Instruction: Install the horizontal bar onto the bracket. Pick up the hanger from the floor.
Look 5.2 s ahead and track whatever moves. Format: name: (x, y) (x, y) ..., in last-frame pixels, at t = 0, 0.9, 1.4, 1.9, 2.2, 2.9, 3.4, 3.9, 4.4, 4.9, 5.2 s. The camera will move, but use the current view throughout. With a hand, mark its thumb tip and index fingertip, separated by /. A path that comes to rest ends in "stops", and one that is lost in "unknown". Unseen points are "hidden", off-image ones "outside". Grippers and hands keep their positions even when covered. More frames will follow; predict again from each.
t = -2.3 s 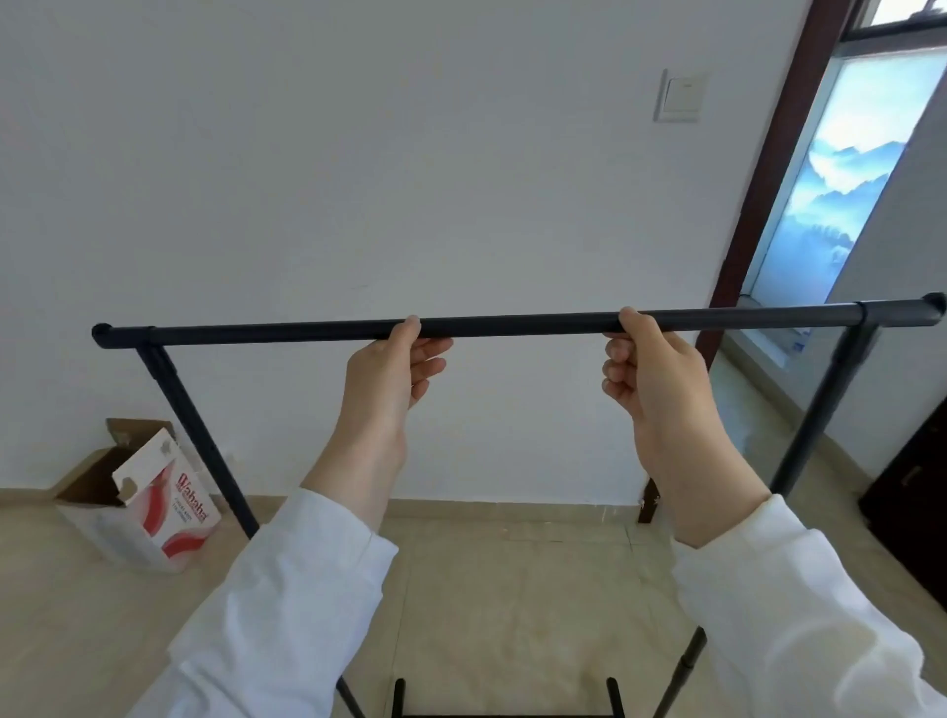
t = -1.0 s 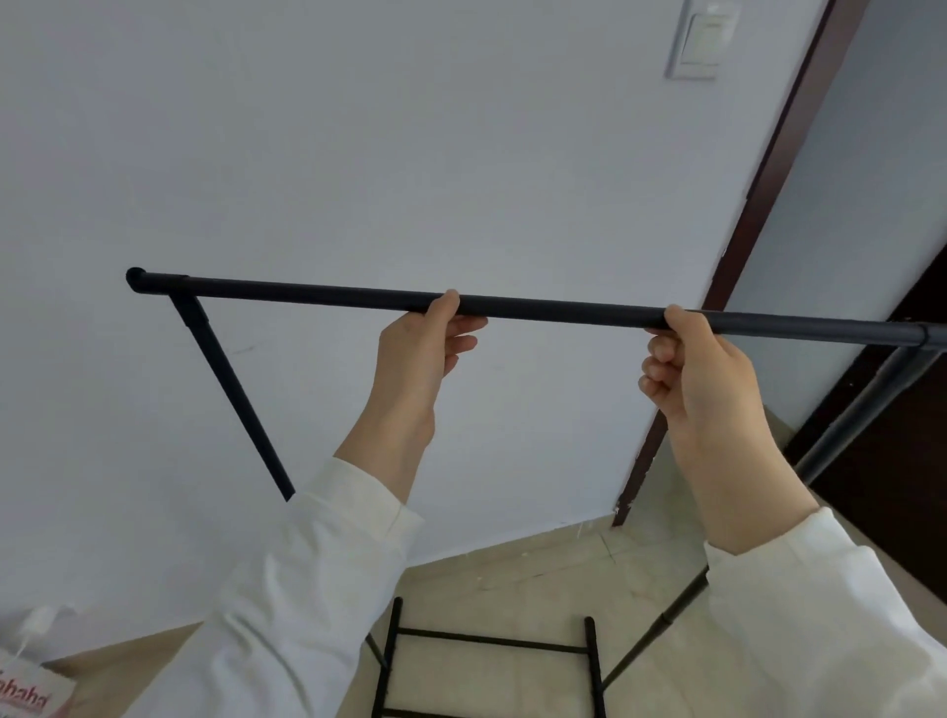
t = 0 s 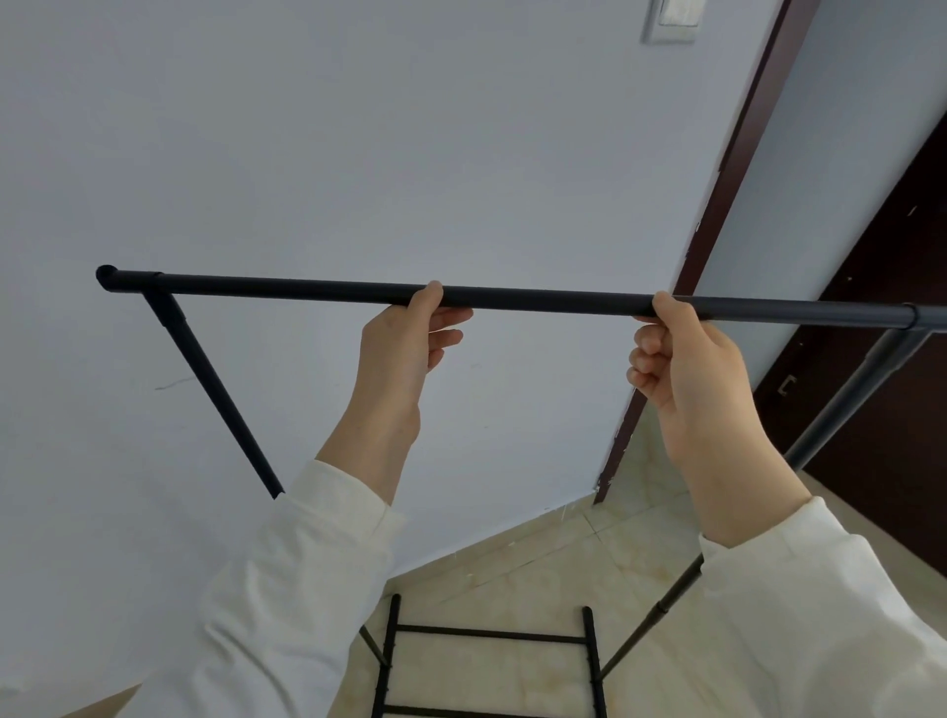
black metal clothes rack: (511, 299) (631, 306) (606, 292) (526, 245) (501, 230) (541, 221) (560, 228) (599, 216) (599, 216) hidden hidden
left hand: (433, 281)/(453, 292) (902, 317)/(880, 280) (845, 311)/(821, 307) (743, 230)/(728, 232) (707, 199)/(694, 201) (710, 187)/(694, 191) (717, 194)/(709, 197) (756, 287)/(762, 283) outside unknown
right hand: (654, 294)/(643, 308) (848, 457)/(858, 442) (786, 438)/(803, 435) (716, 350)/(711, 345) (686, 311)/(679, 307) (681, 290)/(675, 289) (690, 293)/(688, 291) (806, 375)/(800, 373) outside unknown

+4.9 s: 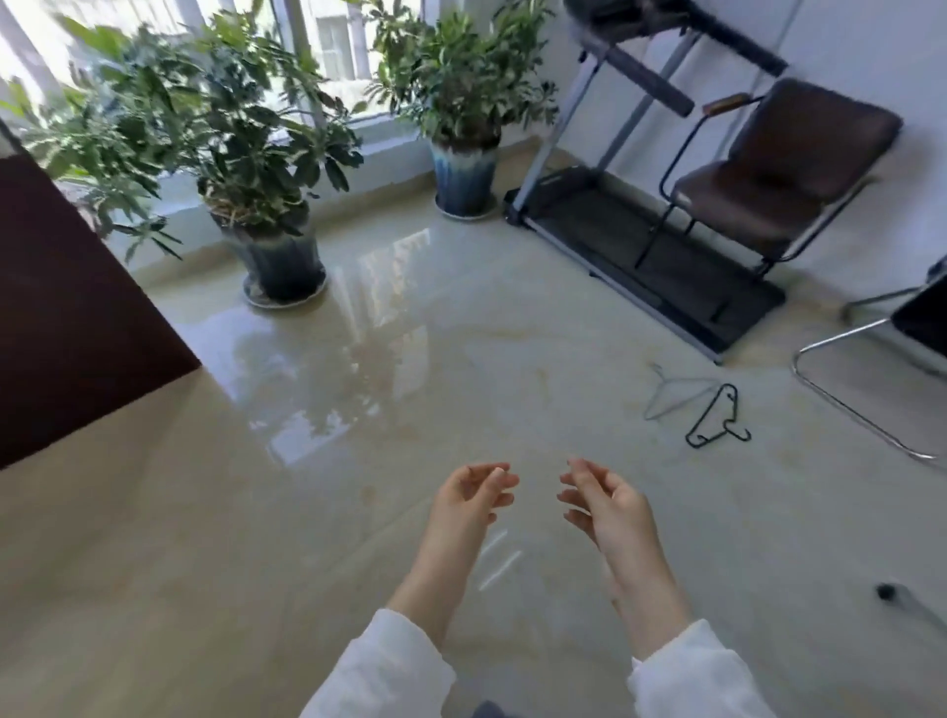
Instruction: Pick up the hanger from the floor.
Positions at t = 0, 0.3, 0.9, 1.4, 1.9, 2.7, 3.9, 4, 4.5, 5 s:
blue wire hanger: (676, 394) (676, 394) (676, 394) (676, 394) (676, 394) (676, 394) (713, 399) (716, 398) (722, 396) (764, 368)
black plastic hanger: (718, 417) (718, 417) (718, 417) (718, 417) (718, 417) (718, 417) (719, 403) (720, 402) (726, 396) (775, 375)
left hand: (499, 469)/(510, 468) (678, 435)/(686, 436) (778, 286)/(786, 287) (812, 258)/(821, 259) (800, 264)/(805, 268) (676, 387)/(671, 385) (714, 397)/(713, 396) (718, 396)/(717, 395) (729, 393)/(726, 391) (769, 365)/(768, 362)
right hand: (569, 458)/(562, 459) (748, 462)/(744, 463) (825, 312)/(817, 315) (869, 286)/(867, 285) (853, 289)/(853, 288) (732, 424)/(732, 432) (714, 401)/(716, 401) (716, 400)/(718, 400) (720, 396)/(725, 392) (768, 372)/(774, 368)

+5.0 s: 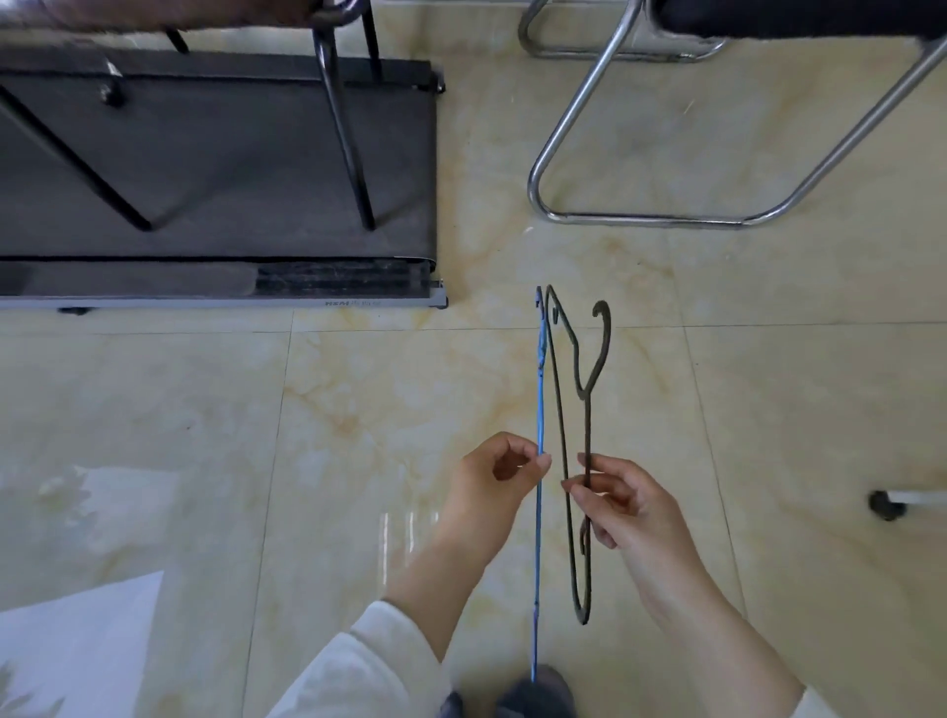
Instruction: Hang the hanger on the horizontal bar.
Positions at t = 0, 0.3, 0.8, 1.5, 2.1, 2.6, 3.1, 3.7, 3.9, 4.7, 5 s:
blue wire hanger: (539, 444) (668, 505) hidden hidden hidden hidden hidden hidden hidden hidden hidden
black plastic hanger: (576, 444) (756, 480) hidden hidden hidden hidden hidden hidden hidden hidden hidden
left hand: (548, 452)/(544, 463) (675, 514)/(677, 543) unknown
right hand: (567, 487)/(570, 462) (719, 586)/(717, 517) unknown

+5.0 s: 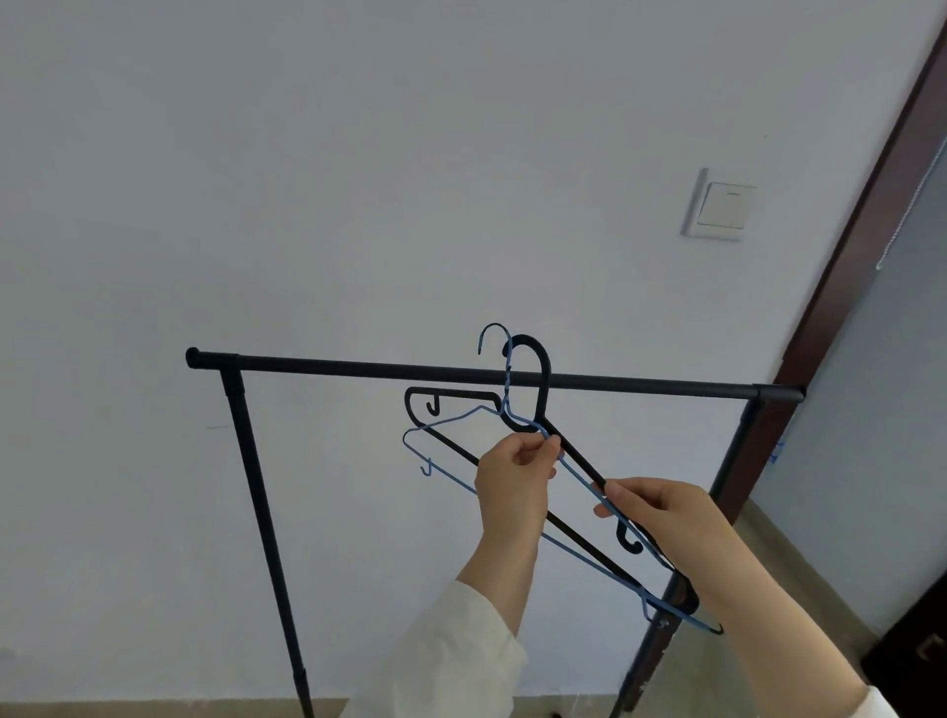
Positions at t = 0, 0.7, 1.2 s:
blue wire hanger: (537, 487) (541, 501) (527, 523)
left hand: (553, 430)/(557, 435) (551, 463)/(556, 471) (558, 485)/(534, 478)
right hand: (605, 478)/(588, 484) (597, 498)/(588, 501) (596, 514)/(594, 494)

